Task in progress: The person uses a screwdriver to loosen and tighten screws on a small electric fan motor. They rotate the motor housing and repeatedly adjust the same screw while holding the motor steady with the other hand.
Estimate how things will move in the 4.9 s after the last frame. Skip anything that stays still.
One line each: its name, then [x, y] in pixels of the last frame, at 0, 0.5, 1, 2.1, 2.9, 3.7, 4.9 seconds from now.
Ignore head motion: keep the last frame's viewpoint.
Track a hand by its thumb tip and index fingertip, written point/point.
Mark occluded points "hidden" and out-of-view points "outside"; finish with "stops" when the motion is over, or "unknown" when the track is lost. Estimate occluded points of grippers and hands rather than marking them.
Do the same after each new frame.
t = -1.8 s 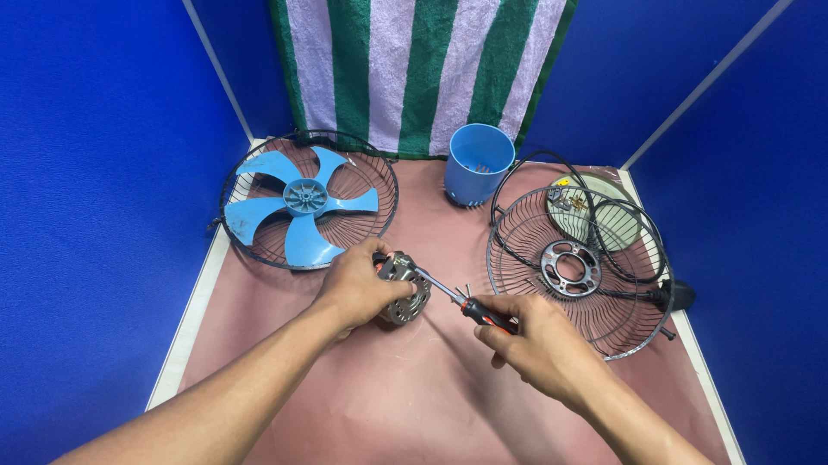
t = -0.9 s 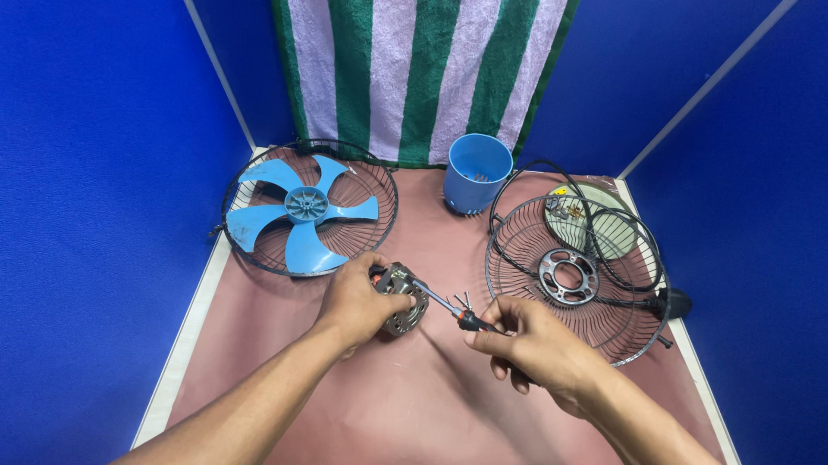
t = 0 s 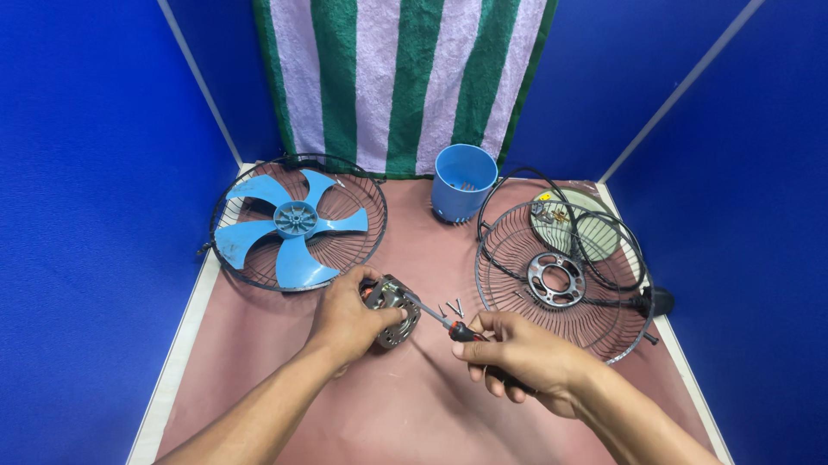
small metal fan motor: [392, 311] [392, 314] [389, 313] [387, 313] [388, 321] [385, 331] [389, 336]
screwdriver with black and red handle: [459, 331] [457, 334] [460, 336] [423, 281] [421, 279] [422, 289] [464, 291]
left hand: [405, 317]/[382, 283] [404, 317]/[383, 284] [404, 319]/[384, 287] [414, 331]/[383, 286] [384, 290]/[388, 290] [389, 299]/[390, 298] [399, 297]/[397, 297]
right hand: [455, 348]/[461, 353] [454, 351]/[465, 357] [454, 352]/[470, 360] [407, 298]/[412, 303] [407, 297]/[413, 297] [411, 309]/[419, 306] [446, 302]/[447, 310]

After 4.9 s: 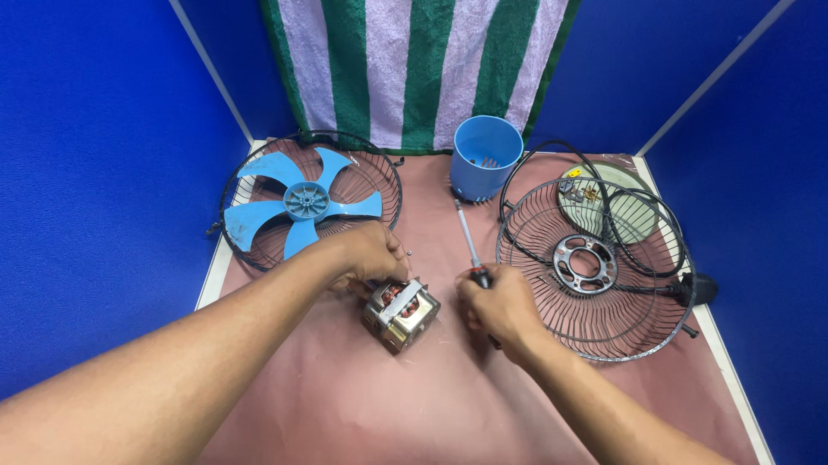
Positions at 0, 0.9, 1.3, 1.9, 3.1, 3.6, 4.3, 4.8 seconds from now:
screwdriver with black and red handle: [479, 271] [420, 262] [447, 243] [462, 248] [455, 289] [451, 290] [491, 272] [440, 283]
left hand: [411, 278]/[409, 278] [409, 293]/[406, 291] [412, 274]/[410, 259] [413, 254]/[411, 250] [397, 275]/[394, 276] [403, 280]/[398, 278] [394, 272]/[394, 275] [401, 274]/[401, 275]
right hand: [460, 283]/[461, 291] [423, 274]/[422, 263] [425, 251]/[431, 261] [431, 263]/[437, 265] [430, 303]/[434, 311] [429, 302]/[435, 313] [471, 287]/[473, 286] [436, 300]/[442, 289]

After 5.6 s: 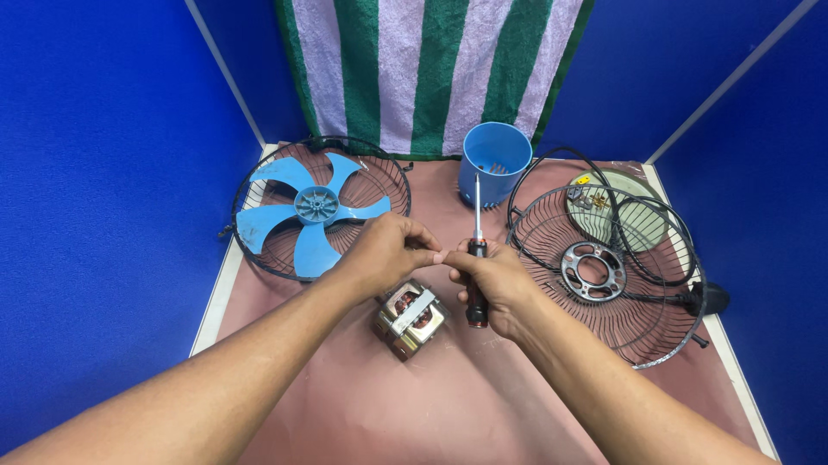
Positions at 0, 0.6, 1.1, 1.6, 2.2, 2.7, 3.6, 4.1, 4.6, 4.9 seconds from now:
screwdriver with black and red handle: [477, 247] [474, 287] [463, 283] stops
left hand: [440, 257]/[436, 251] [412, 279]/[408, 280] [411, 280]/[407, 279] [407, 275]/[405, 277] [415, 275]/[397, 261] [410, 273]/[417, 267] [414, 272]/[408, 262] [412, 287]/[393, 271] stops
right hand: [442, 257]/[459, 254] [447, 306]/[460, 305] [436, 301]/[448, 303] stops

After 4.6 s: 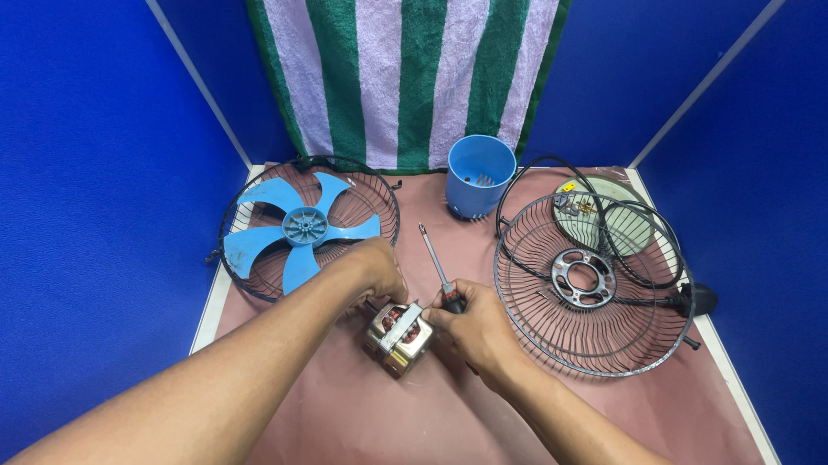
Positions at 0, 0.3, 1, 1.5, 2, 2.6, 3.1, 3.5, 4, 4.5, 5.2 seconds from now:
small metal fan motor: [399, 337] [398, 339] [400, 339] [400, 340] [400, 341] [400, 341] [402, 341] [403, 339] [404, 332] [405, 309] [404, 308]
screwdriver with black and red handle: [450, 293] [450, 293] [454, 296] [453, 298] [452, 297] [453, 299] [454, 299] [453, 299] [452, 298] [463, 298] [473, 335]
left hand: [403, 302]/[390, 295] [405, 304]/[385, 293] [405, 299]/[392, 285] [410, 301]/[396, 292] [410, 302]/[401, 297] [409, 306]/[401, 299] [411, 301]/[400, 289] [430, 358]/[402, 304] [427, 337]/[400, 304] [415, 311]/[391, 275] [413, 309]/[390, 275]
right hand: [425, 313]/[435, 311] [426, 313]/[436, 312] [427, 315]/[435, 314] [429, 318]/[436, 315] [429, 318]/[437, 316] [428, 319]/[437, 316] [429, 319]/[439, 317] [432, 317]/[437, 315] [428, 317]/[433, 314] [461, 316]/[452, 273] [471, 350]/[469, 325]

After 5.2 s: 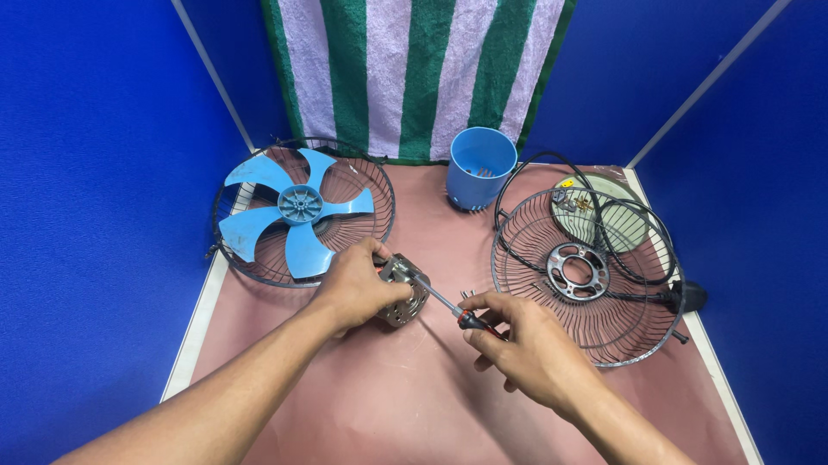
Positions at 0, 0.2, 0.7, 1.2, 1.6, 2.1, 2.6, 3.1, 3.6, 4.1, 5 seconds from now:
small metal fan motor: [400, 292] [406, 291] [423, 295] [416, 291] [418, 293] [423, 296] [416, 299] [410, 304] stops
screwdriver with black and red handle: [467, 319] [469, 323] [494, 308] [481, 312] [486, 311] [488, 318] [490, 323] [491, 321] [491, 314] stops
left hand: [408, 293]/[386, 260] [415, 295]/[394, 266] [433, 294]/[406, 266] [426, 293]/[403, 265] [429, 296]/[408, 267] [436, 308]/[408, 264] [407, 265]/[407, 267] [402, 269]/[399, 271] [401, 265]/[394, 269] [403, 263]/[399, 266] [403, 261]/[385, 266]
right hand: [466, 332]/[463, 310] [473, 322]/[464, 318] [497, 313]/[509, 328] [482, 310]/[486, 335] [485, 328]/[495, 328] [494, 324]/[492, 342] [497, 331]/[495, 347] [500, 330]/[502, 349] [500, 323]/[501, 341] [498, 318]/[501, 336] [503, 316]/[501, 330]

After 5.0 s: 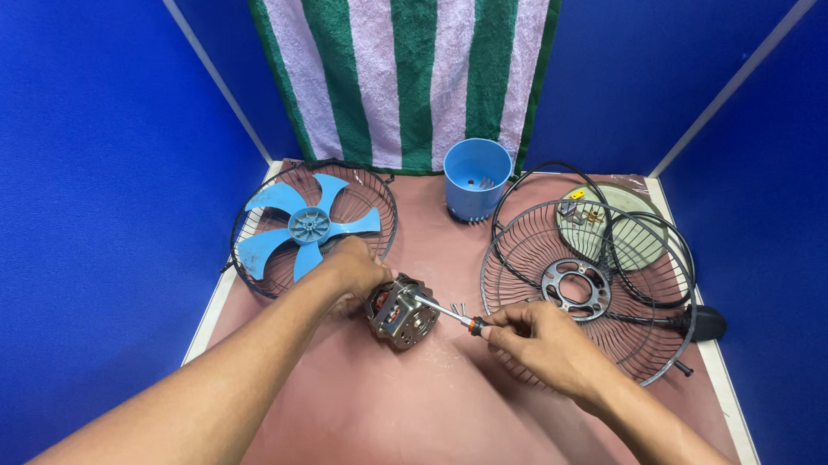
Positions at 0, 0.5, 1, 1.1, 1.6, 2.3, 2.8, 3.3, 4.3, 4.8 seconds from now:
screwdriver with black and red handle: [477, 325] [474, 320] [475, 323] [476, 323] [477, 322] [503, 328] [466, 286] [454, 284] [447, 295] [452, 299]
left hand: [398, 272]/[381, 277] [395, 270]/[385, 278] [397, 270]/[390, 280] [397, 270]/[392, 282] [399, 270]/[396, 277] [404, 272]/[406, 275] [418, 277]/[417, 280] [415, 287]/[414, 286] [409, 294]/[407, 290] [404, 289]/[405, 289]
right hand: [484, 332]/[485, 346] [477, 330]/[480, 336] [480, 336]/[483, 349] [487, 323]/[485, 360] [486, 320]/[486, 349] [514, 320]/[505, 346] [442, 303]/[442, 300] [429, 303]/[441, 310] [433, 309]/[439, 303] [431, 316]/[434, 312]

